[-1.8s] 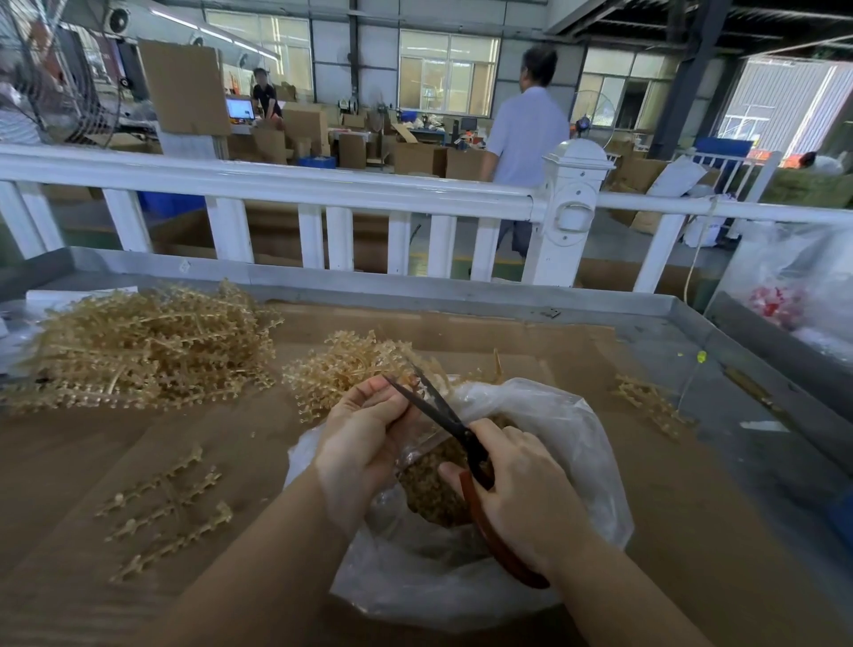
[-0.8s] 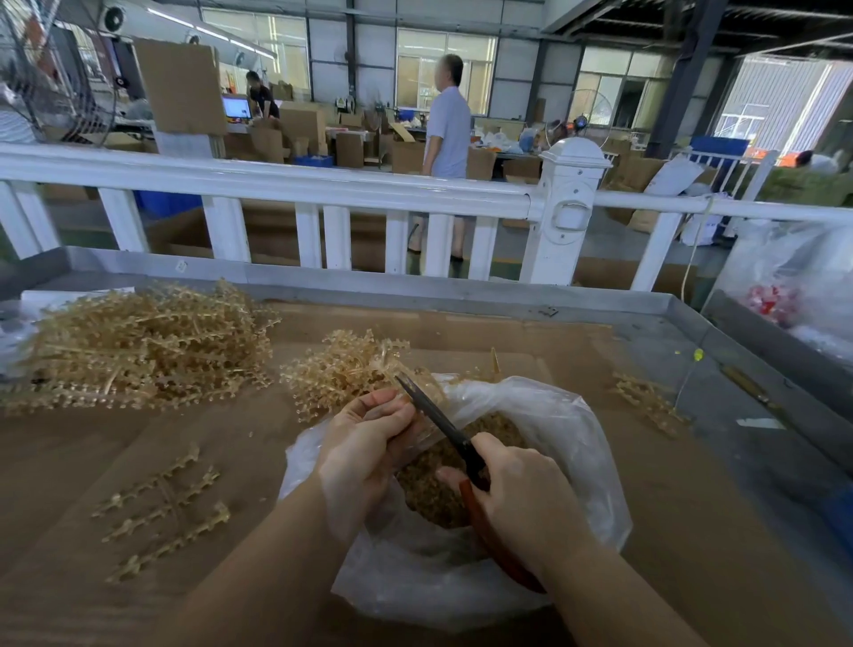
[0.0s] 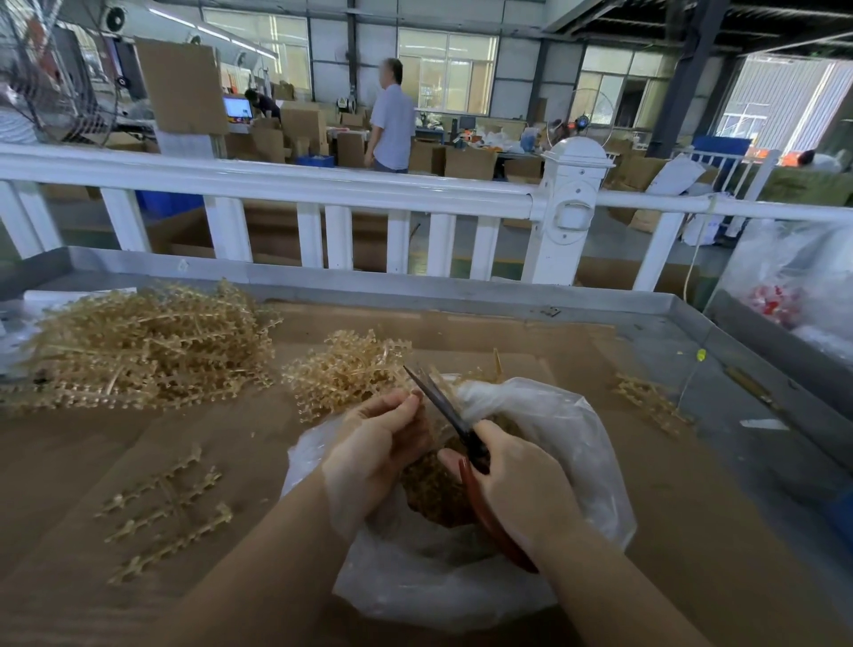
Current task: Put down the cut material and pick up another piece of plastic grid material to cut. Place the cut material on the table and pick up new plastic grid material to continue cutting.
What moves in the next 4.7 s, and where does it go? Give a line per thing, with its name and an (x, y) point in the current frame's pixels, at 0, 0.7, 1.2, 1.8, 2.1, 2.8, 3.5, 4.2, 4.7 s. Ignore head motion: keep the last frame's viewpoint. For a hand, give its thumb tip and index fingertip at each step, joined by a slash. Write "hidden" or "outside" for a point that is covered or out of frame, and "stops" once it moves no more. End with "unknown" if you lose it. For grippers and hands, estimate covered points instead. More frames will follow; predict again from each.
red-handled scissors: (475, 447) (468, 450) (462, 449) (460, 450) (460, 450) (480, 443) (488, 432) (481, 439) (480, 441)
golden plastic grid piece: (432, 403) (428, 420) (427, 421) (429, 419) (431, 419) (426, 408) (433, 335) (445, 365) (445, 365)
left hand: (422, 404)/(420, 399) (418, 412)/(425, 401) (418, 411)/(423, 401) (422, 414)/(425, 405) (424, 419)/(426, 408) (412, 407)/(416, 405) (428, 358)/(432, 350) (375, 347)/(382, 340) (364, 374)/(345, 350)
right hand: (440, 443)/(451, 433) (433, 454)/(446, 418) (427, 450)/(445, 431) (425, 443)/(446, 436) (427, 444)/(449, 438) (449, 441)/(464, 427) (468, 452)/(481, 425) (455, 445)/(472, 433) (455, 444)/(472, 433)

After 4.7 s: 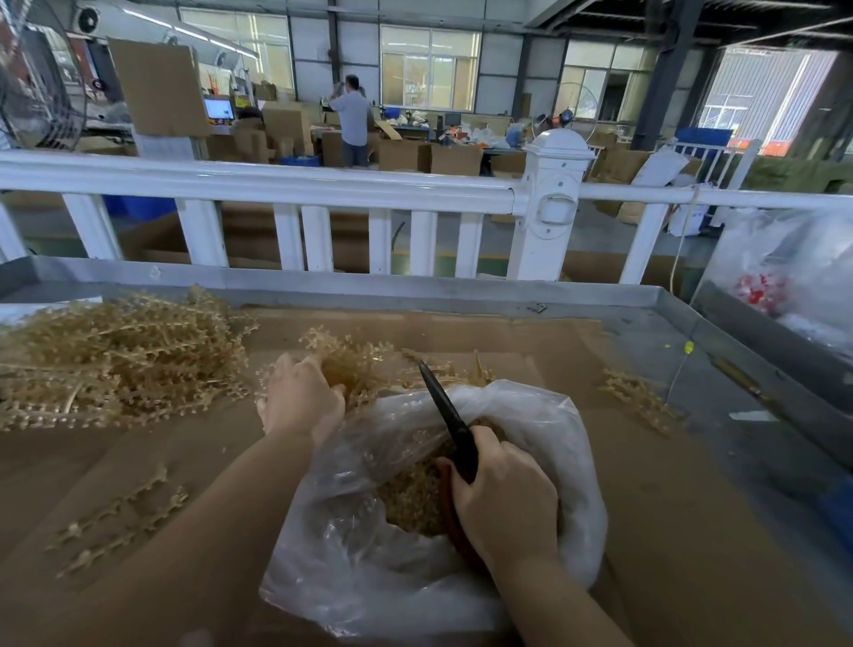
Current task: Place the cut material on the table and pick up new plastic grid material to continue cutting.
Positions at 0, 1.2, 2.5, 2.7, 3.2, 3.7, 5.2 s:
red-handled scissors: (464, 447) (463, 451) (468, 449) (469, 447) (470, 445) (493, 417) (480, 407)
golden plastic grid piece: (327, 363) (437, 428) (430, 438) (431, 438) (430, 436) (426, 416) (414, 425)
left hand: (342, 381)/(322, 356) (424, 438)/(444, 422) (435, 441)/(413, 417) (440, 447)/(409, 419) (424, 435)/(408, 428) (404, 388)/(398, 388) (450, 459)/(432, 429)
right hand: (437, 452)/(455, 439) (441, 447)/(458, 429) (459, 455)/(461, 437) (460, 455)/(462, 439) (457, 455)/(457, 437) (482, 427)/(478, 397) (450, 421)/(458, 391)

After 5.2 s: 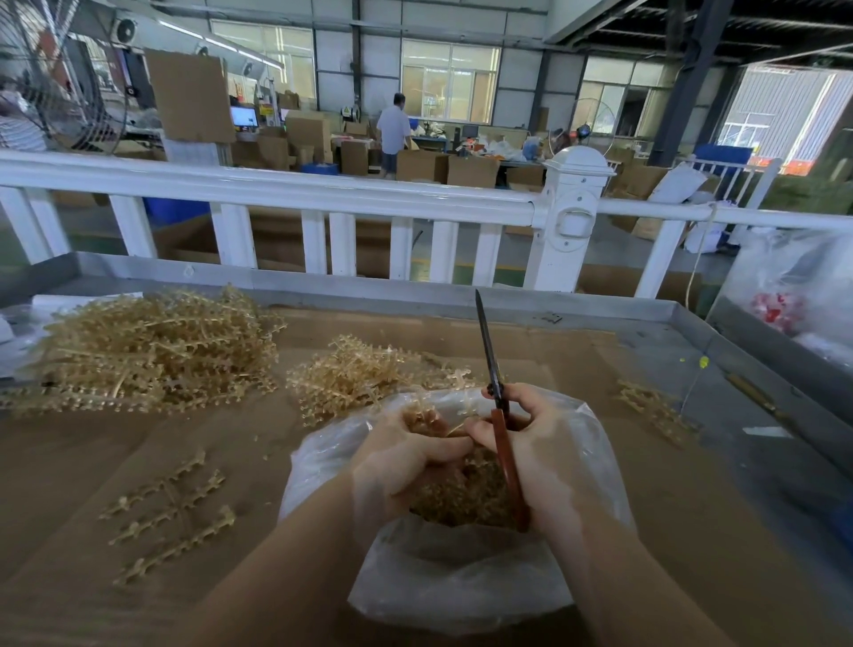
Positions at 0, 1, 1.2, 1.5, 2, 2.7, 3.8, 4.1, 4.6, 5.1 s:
red-handled scissors: (501, 407) (481, 433) (476, 437) (477, 431) (476, 438) (463, 450) (466, 450) (465, 452) (468, 461) (470, 460)
golden plastic grid piece: (437, 422) (404, 387) (399, 382) (400, 388) (399, 395) (408, 404) (410, 404) (411, 406) (415, 423) (416, 429)
left hand: (471, 455)/(452, 427) (424, 403)/(419, 394) (417, 396)/(406, 383) (418, 398)/(407, 381) (415, 397)/(404, 395) (415, 406)/(414, 401) (423, 421)/(427, 407) (420, 429)/(426, 413) (425, 441)/(423, 433) (433, 444)/(429, 437)
right hand: (473, 418)/(480, 391) (444, 438)/(453, 424) (442, 444)/(453, 435) (446, 435)/(454, 430) (441, 446)/(456, 444) (428, 457)/(445, 452) (431, 455)/(453, 456) (430, 456)/(449, 452) (443, 470)/(455, 446) (448, 465)/(459, 440)

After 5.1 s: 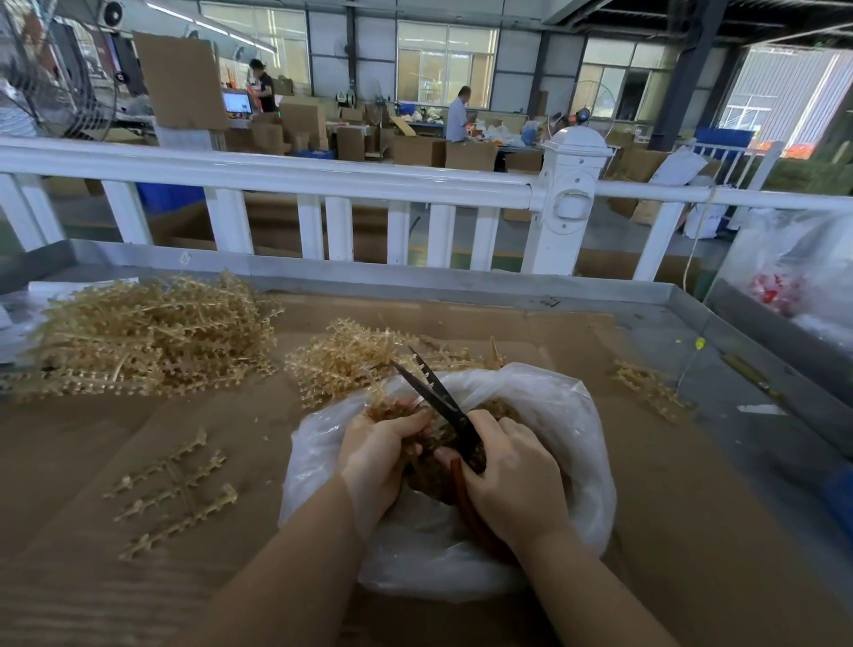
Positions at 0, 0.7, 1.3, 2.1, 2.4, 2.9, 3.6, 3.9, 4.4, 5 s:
red-handled scissors: (468, 438) (466, 438) (468, 438) (466, 436) (466, 437) (471, 435) (487, 407) (487, 410) (479, 424) (480, 427)
golden plastic grid piece: (414, 408) (411, 409) (412, 407) (412, 407) (412, 406) (415, 402) (424, 376) (426, 377) (430, 397) (433, 405)
left hand: (431, 423)/(427, 417) (428, 424)/(427, 412) (432, 421)/(430, 409) (431, 422)/(431, 409) (431, 422)/(429, 408) (426, 404)/(431, 400) (436, 381)/(436, 382) (439, 393)/(434, 381) (442, 386)/(436, 395) (443, 398)/(439, 408)
right hand: (445, 443)/(457, 419) (445, 445)/(458, 417) (446, 443)/(458, 415) (444, 442)/(457, 412) (443, 440)/(457, 412) (441, 441)/(454, 418) (459, 406)/(465, 409) (459, 413)/(466, 412) (446, 428)/(459, 422) (457, 428)/(457, 405)

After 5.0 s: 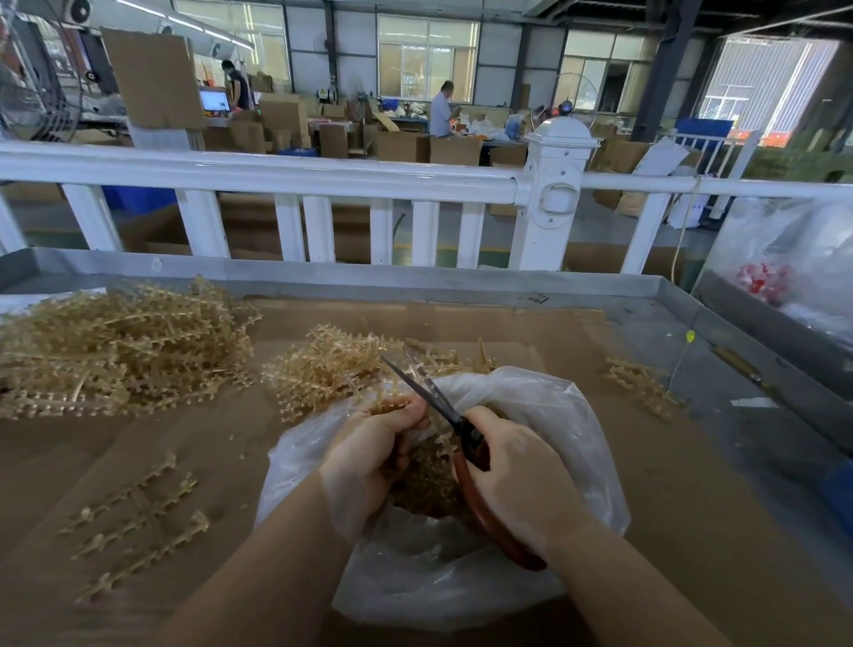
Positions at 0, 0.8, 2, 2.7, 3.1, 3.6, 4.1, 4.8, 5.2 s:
golden plastic grid piece: (420, 415) (421, 413) (412, 394) (404, 403) (402, 405) (401, 403) (400, 403) (406, 405) (410, 406)
left hand: (429, 407)/(425, 418) (435, 408)/(422, 429) (409, 397)/(403, 391) (402, 405)/(399, 389) (401, 409)/(401, 397) (407, 410)/(404, 400) (405, 411)/(404, 400) (412, 412)/(408, 399) (417, 414)/(408, 402)
right hand: (445, 440)/(444, 415) (448, 429)/(445, 411) (438, 436)/(445, 418) (433, 456)/(441, 429) (427, 456)/(438, 425) (424, 458)/(440, 441) (425, 461)/(440, 434) (427, 460)/(451, 453) (431, 461)/(455, 457)

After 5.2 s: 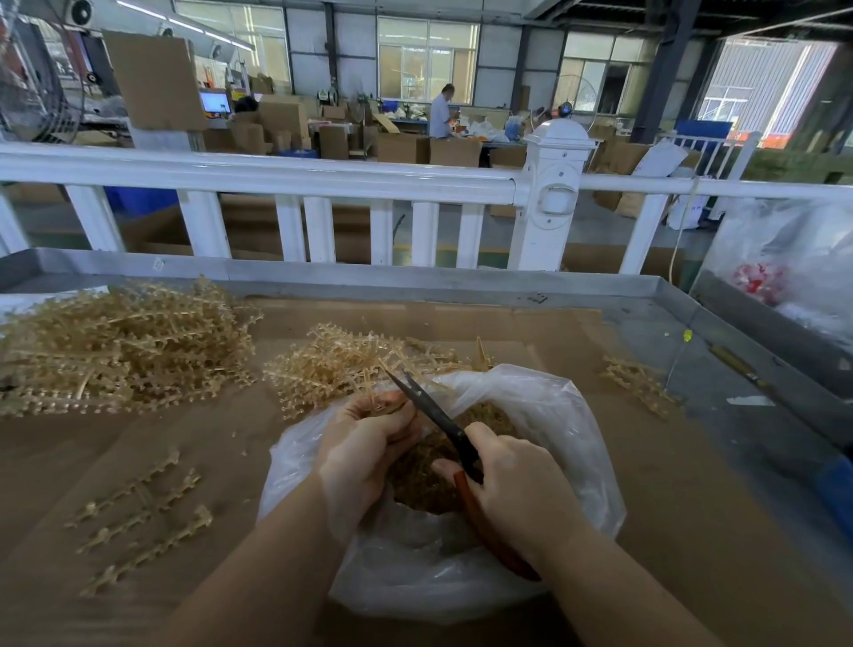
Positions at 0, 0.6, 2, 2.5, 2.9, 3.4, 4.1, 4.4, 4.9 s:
red-handled scissors: (465, 450) (469, 441) (452, 444) (447, 440) (448, 439) (453, 441) (471, 436) (473, 431) (463, 452)
left hand: (417, 412)/(408, 400) (410, 388)/(419, 391) (416, 411)/(420, 410) (417, 408)/(420, 415) (419, 408)/(426, 413) (420, 407)/(424, 412) (412, 406)/(422, 400) (406, 407)/(406, 401) (396, 400)/(383, 386)
right hand: (432, 457)/(455, 454) (432, 443)/(449, 437) (416, 445)/(432, 420) (412, 438)/(434, 418) (416, 434)/(437, 414) (418, 432)/(438, 408) (437, 441)/(456, 434) (437, 439)/(452, 420) (428, 465)/(448, 451)

